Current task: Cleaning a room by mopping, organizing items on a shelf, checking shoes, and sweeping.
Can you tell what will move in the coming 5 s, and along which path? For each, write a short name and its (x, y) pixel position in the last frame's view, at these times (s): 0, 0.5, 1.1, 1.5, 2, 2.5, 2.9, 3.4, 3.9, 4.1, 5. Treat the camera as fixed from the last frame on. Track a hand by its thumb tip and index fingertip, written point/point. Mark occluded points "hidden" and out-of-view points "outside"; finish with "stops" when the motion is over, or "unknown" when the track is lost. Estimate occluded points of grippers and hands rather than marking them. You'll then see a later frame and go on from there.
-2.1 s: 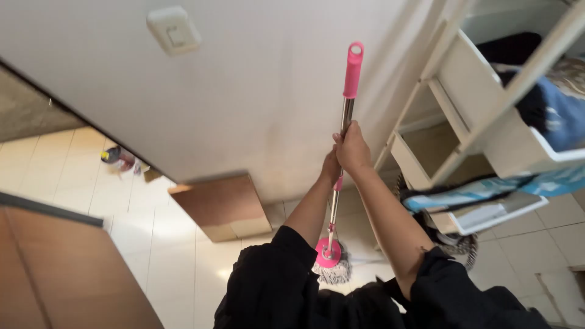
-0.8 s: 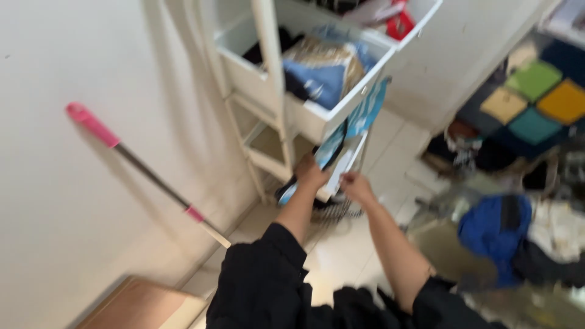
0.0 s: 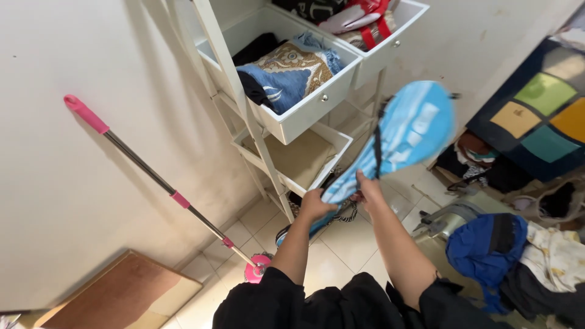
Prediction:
blue racket bag: (382, 154) (337, 141) (326, 88) (315, 56) (372, 27) outside outside outside outside outside hidden
left hand: (336, 206)/(329, 195) (329, 202)/(319, 178) (349, 156)/(335, 134) (344, 104)/(298, 87) (279, 127)/(279, 89) (254, 12)/outside outside outside outside (272, 26)/outside (294, 142)/(277, 138)
right hand: (355, 170)/(355, 175) (341, 187)/(348, 178) (339, 183)/(340, 156) (329, 161)/(334, 135) (375, 75)/(370, 56) (358, 50)/(363, 16) outside outside outside outside (332, 160)/(331, 152)

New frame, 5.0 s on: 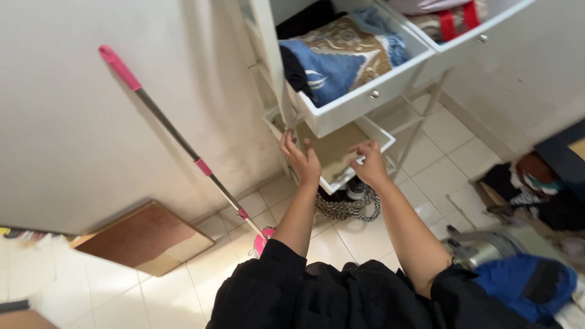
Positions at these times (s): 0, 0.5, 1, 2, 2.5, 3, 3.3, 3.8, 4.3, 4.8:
white shelf rack with drawers: (352, 101) (352, 101) (361, 69) (366, 64) (359, 87) (379, 89) (423, 78) (463, 74) (476, 46) (488, 24)
left hand: (306, 137)/(290, 128) (302, 122)/(296, 116) (319, 124)/(303, 120) (332, 108)/(313, 95) (322, 95)/(319, 85) (336, 91)/(336, 81) (356, 81)/(354, 70) (376, 75)/(370, 68) (389, 59)/(385, 60) (407, 43)/(400, 45)
right hand: (348, 160)/(350, 151) (328, 130)/(329, 119) (340, 123)/(352, 118) (343, 139)/(354, 140) (363, 150)/(358, 159) (377, 154)/(374, 161) (400, 143)/(401, 144) (423, 134)/(421, 139) (435, 114)/(434, 117) (455, 98)/(452, 105)

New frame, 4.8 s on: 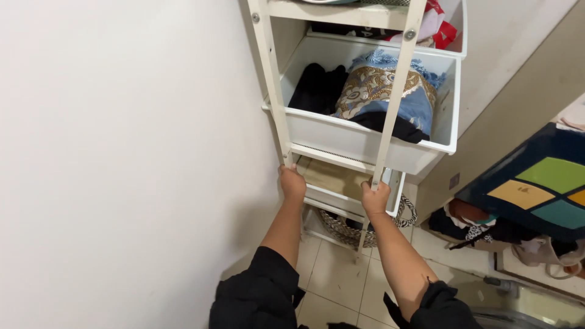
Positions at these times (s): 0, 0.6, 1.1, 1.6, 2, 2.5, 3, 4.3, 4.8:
white shelf rack with drawers: (352, 142) (360, 142) (350, 150) (350, 150) (373, 152) (369, 149) (363, 138) stops
black and white woven basket: (356, 224) (356, 224) (356, 224) (356, 224) (356, 224) (356, 224) (356, 224) (393, 191) (393, 199)
left hand: (293, 164)/(288, 166) (302, 180)/(287, 176) (378, 254)/(374, 252) (383, 239)/(374, 231) (394, 220)/(370, 206) (399, 216)/(386, 203) (431, 211)/(430, 210) (383, 209)/(377, 212) (384, 226)/(368, 227)
right hand: (365, 181)/(368, 188) (370, 187)/(370, 186) (397, 265)/(400, 262) (410, 251)/(413, 242) (408, 190)/(410, 186) (413, 197)/(410, 185) (440, 193)/(438, 189) (410, 199)/(420, 186) (408, 207)/(421, 204)

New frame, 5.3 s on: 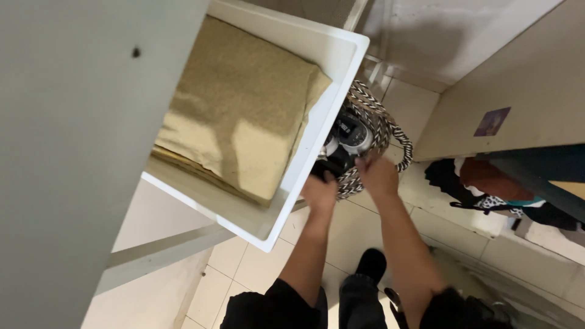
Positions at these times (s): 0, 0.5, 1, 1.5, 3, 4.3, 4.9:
black sneaker with white sole: (352, 133) (357, 135) (361, 223) (296, 288) (188, 279) (205, 324) (203, 328)
black sneaker with white sole: (330, 144) (336, 148) (325, 222) stops
left hand: (327, 169)/(307, 161) (335, 148)/(326, 136) (358, 255)/(351, 213) (285, 323)/(272, 303) (144, 322)/(167, 300) outside outside
right hand: (358, 160)/(367, 162) (362, 155)/(366, 141) (367, 248)/(370, 236) (305, 299)/(305, 289) outside outside/(143, 324) (180, 304)/(197, 280)

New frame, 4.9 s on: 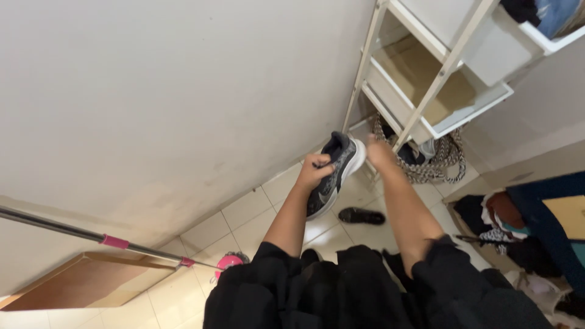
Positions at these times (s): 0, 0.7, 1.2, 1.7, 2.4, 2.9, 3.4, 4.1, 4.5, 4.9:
black sneaker with white sole: (334, 172) (341, 169) (339, 164) (360, 186) (337, 185) (348, 188) (337, 165) (280, 161) (293, 157) (308, 150)
black sneaker with white sole: (361, 216) (361, 216) (361, 216) (361, 216) (356, 204) (371, 179) (360, 148) (318, 162) (327, 169) (319, 154)
left hand: (331, 166)/(323, 170) (329, 144)/(331, 158) (318, 139)/(326, 149) (362, 181)/(356, 181) (340, 211)/(340, 203) (353, 202)/(351, 197) (364, 168)/(354, 173) (305, 167)/(299, 165) (309, 168)/(304, 167) (302, 158)/(304, 165)
right hand: (368, 134)/(366, 137) (358, 136)/(358, 146) (365, 140)/(358, 136) (366, 183)/(358, 178) (356, 218)/(353, 215) (374, 190)/(374, 181) (361, 174)/(366, 152) (351, 170)/(348, 157) (332, 195)/(328, 183) (342, 180)/(337, 165)

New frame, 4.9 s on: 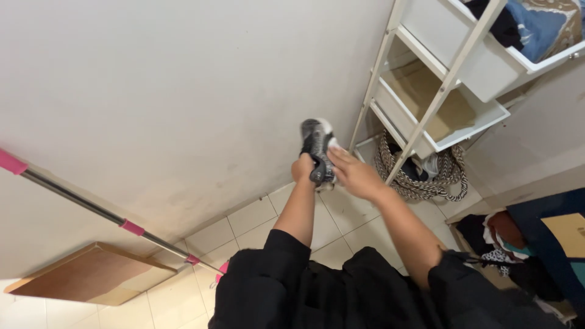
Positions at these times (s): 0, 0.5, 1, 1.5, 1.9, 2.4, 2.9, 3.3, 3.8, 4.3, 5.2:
black and white woven basket: (419, 169) (419, 169) (419, 169) (419, 169) (419, 169) (419, 169) (426, 174) (423, 167) (439, 159) (469, 144) (469, 144)
black sneaker with white sole: (311, 146) (333, 182) (327, 182) (362, 185) (418, 187) (417, 182) (458, 141) stops
black sneaker with white sole: (321, 152) (310, 159) (325, 143) (388, 196) (441, 202) (444, 170) (473, 141) stops
left hand: (305, 155)/(307, 162) (317, 158)/(322, 163) (334, 163)/(326, 163) (374, 206)/(377, 177) (418, 219)/(417, 192) (421, 200)/(412, 181) (396, 174)/(384, 179) (384, 181)/(372, 170) (396, 163)/(394, 162) (427, 176)/(420, 175) outside
right hand: (336, 164)/(332, 151) (347, 161)/(349, 141) (346, 179)/(350, 166) (377, 204)/(377, 187) (420, 218)/(420, 206) (434, 186)/(425, 178) (422, 191)/(436, 210) (416, 185)/(418, 187) (432, 173)/(428, 177) (435, 185)/(446, 185) outside

